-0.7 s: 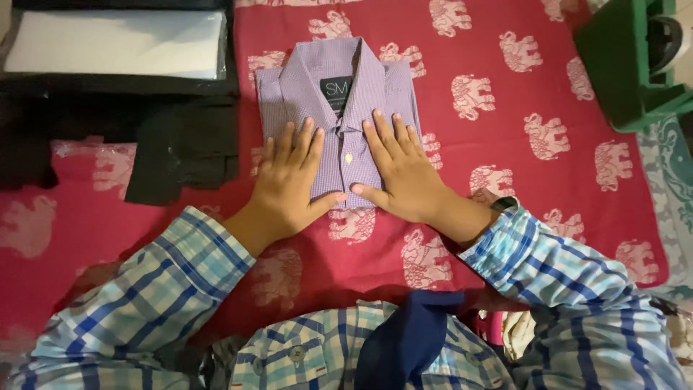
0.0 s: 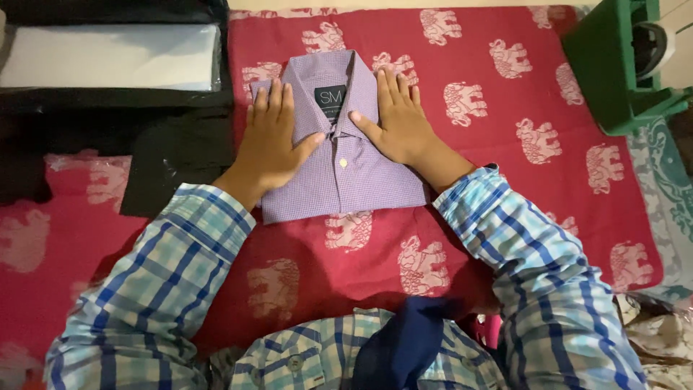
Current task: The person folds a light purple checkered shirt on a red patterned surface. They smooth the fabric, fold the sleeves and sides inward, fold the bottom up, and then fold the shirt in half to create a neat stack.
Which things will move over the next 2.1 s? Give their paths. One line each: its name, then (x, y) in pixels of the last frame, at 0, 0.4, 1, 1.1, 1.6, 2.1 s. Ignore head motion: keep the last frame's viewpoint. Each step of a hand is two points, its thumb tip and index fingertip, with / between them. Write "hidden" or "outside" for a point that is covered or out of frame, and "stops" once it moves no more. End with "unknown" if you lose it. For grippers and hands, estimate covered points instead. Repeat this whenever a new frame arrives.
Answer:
folded light purple checkered shirt: (337, 139) (337, 139) (314, 129) (308, 130) (439, 70) (489, 45)
left hand: (320, 136)/(289, 86) (302, 119)/(273, 74) (255, 129)/(244, 136) (251, 128)/(244, 124) (387, 64)/(389, 53) (441, 49)/(421, 23)
right hand: (352, 114)/(380, 70) (375, 98)/(387, 75) (365, 118)/(376, 106) (362, 119)/(373, 103) (510, 50)/(516, 20) (545, 47)/(539, 35)

